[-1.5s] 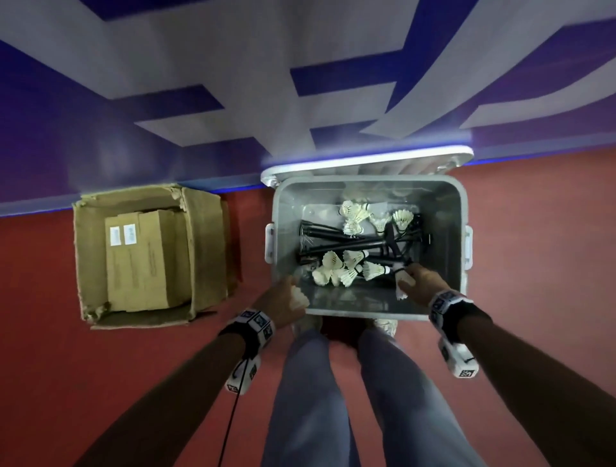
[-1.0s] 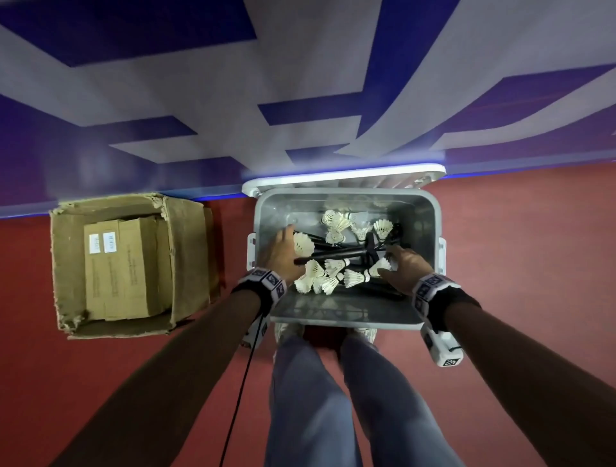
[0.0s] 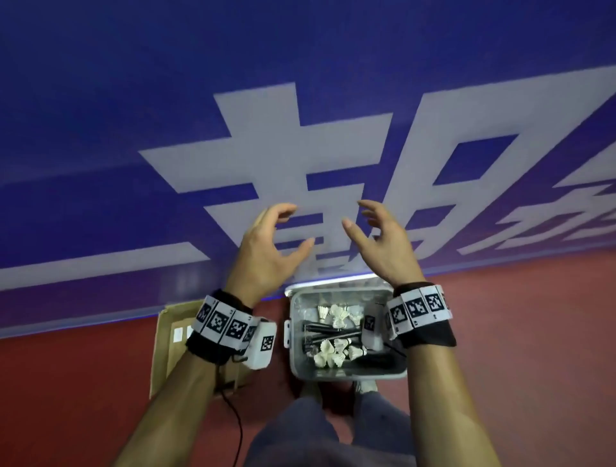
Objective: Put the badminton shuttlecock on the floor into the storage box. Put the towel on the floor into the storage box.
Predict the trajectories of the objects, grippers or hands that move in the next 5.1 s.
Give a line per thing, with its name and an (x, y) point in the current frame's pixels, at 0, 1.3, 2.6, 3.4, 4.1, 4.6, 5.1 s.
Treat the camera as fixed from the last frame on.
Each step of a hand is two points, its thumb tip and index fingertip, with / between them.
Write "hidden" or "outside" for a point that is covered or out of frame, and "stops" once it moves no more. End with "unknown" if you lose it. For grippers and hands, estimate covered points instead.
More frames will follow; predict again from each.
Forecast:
right hand: (346, 221)/(358, 203) outside unknown

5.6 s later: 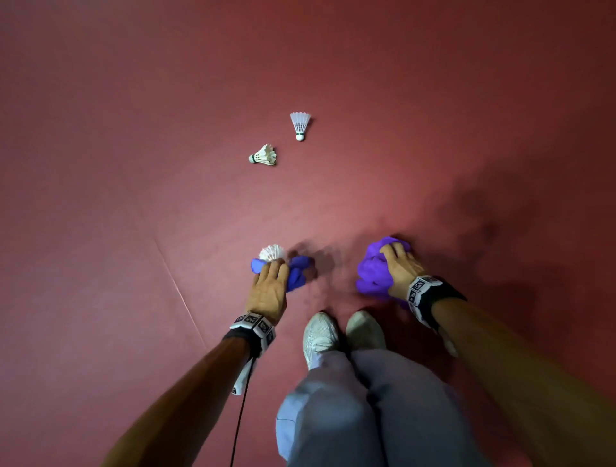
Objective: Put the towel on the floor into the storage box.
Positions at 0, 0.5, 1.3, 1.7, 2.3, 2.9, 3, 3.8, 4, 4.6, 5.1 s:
blue towel: (287, 271) (297, 290) hidden hidden hidden hidden hidden hidden hidden hidden hidden
purple towel: (379, 269) (408, 280) hidden hidden hidden hidden hidden hidden hidden hidden hidden
ragged white feather shuttlecock: (271, 253) (302, 225) hidden hidden hidden hidden hidden hidden hidden hidden hidden
left hand: (282, 287)/(287, 276) (287, 313)/(285, 290) unknown
right hand: (392, 288)/(383, 256) (430, 304)/(422, 254) unknown

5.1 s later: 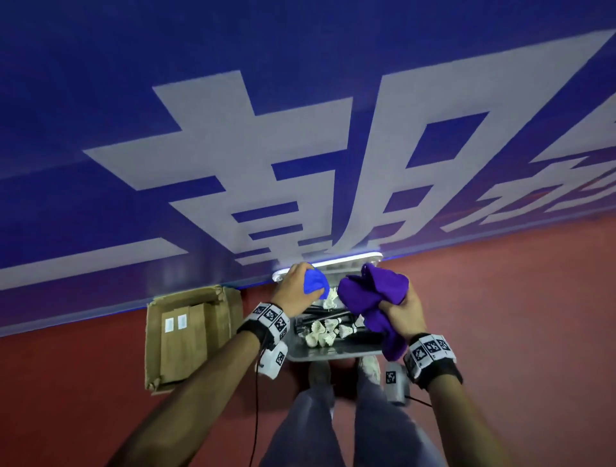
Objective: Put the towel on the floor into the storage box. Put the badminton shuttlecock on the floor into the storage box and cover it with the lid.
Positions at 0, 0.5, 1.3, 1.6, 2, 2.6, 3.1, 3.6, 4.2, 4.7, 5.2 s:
blue towel: (315, 283) (305, 337) (326, 328) (326, 328) (326, 328) (326, 328) (326, 328) hidden hidden hidden hidden
purple towel: (373, 297) (374, 329) (354, 318) (354, 318) (354, 318) (354, 318) (354, 318) hidden hidden hidden hidden
left hand: (321, 293)/(314, 275) (307, 333)/(304, 325) (315, 328)/(308, 313) (325, 290)/(318, 276) (329, 230)/(326, 213) (217, 219)/(207, 194) (133, 435)/(94, 416) unknown
right hand: (384, 311)/(386, 280) (369, 321)/(377, 317) (362, 320)/(372, 313) (365, 294)/(375, 288) (385, 228)/(394, 214) (291, 183)/(296, 151) (212, 285)/(207, 255) outside unknown

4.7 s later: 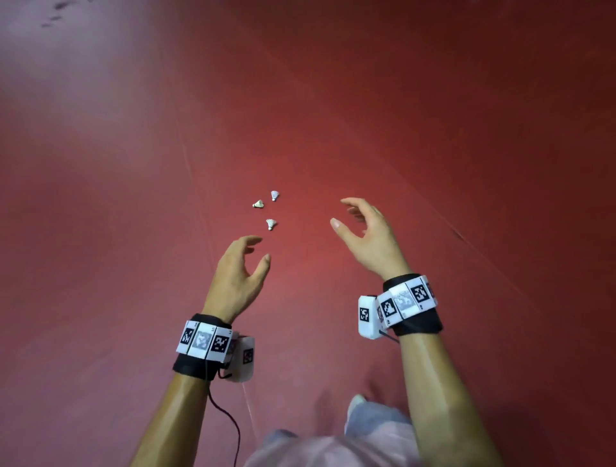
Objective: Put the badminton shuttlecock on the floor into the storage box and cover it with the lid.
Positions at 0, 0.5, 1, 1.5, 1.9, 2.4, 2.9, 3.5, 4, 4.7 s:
ragged white feather shuttlecock: (271, 224) (271, 224) (271, 224) (271, 224) (271, 224) (271, 224) (271, 224) (270, 223) (265, 216) (230, 125)
white plastic shuttlecock: (274, 195) (274, 195) (274, 195) (274, 195) (274, 195) (274, 195) (274, 195) (271, 196) (271, 184) (238, 108)
left hand: (268, 255)/(262, 239) (255, 180)/(248, 172) (259, 111)/(255, 106) (269, 79)/(263, 77) (243, 89)/(236, 89) (219, 107)/(214, 108) (253, 190)/(249, 192) (269, 218)/(270, 219) (262, 212)/(262, 213) (234, 117)/(233, 122)
right hand: (335, 221)/(342, 203) (307, 158)/(309, 148) (304, 92)/(307, 84) (303, 53)/(306, 50) (270, 67)/(270, 64) (250, 94)/(249, 92) (276, 159)/(275, 161) (277, 195)/(273, 197) (273, 181)/(272, 182) (238, 105)/(238, 105)

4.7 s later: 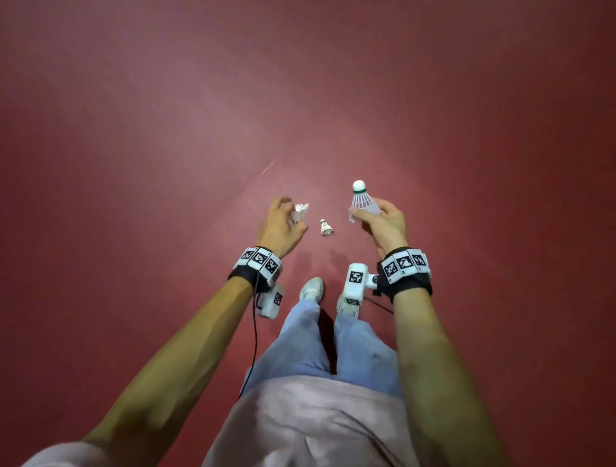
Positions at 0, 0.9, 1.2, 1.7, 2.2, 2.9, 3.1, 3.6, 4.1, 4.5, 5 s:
ragged white feather shuttlecock: (299, 213) outside outside outside outside outside outside outside outside outside outside
white plastic shuttlecock: (363, 200) outside outside outside outside outside outside outside outside outside outside
left hand: (303, 225)/(296, 224) outside outside outside outside outside outside outside outside outside outside
right hand: (350, 213)/(362, 203) outside outside outside outside outside outside outside outside outside outside

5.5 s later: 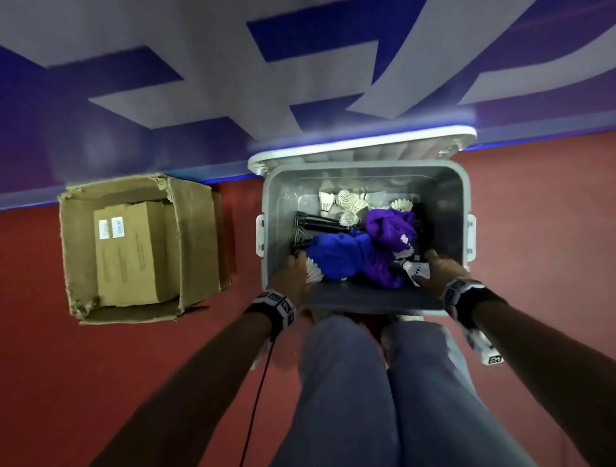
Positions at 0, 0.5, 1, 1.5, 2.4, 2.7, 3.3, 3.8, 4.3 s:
ragged white feather shuttlecock: (312, 271) (311, 217) (299, 208) (299, 208) hidden hidden hidden hidden hidden
left hand: (308, 281)/(302, 253) (304, 236)/(297, 188) (293, 190)/(284, 124) unknown
right hand: (407, 273)/(426, 262) (399, 253)/(410, 236) (432, 182)/(451, 169) unknown

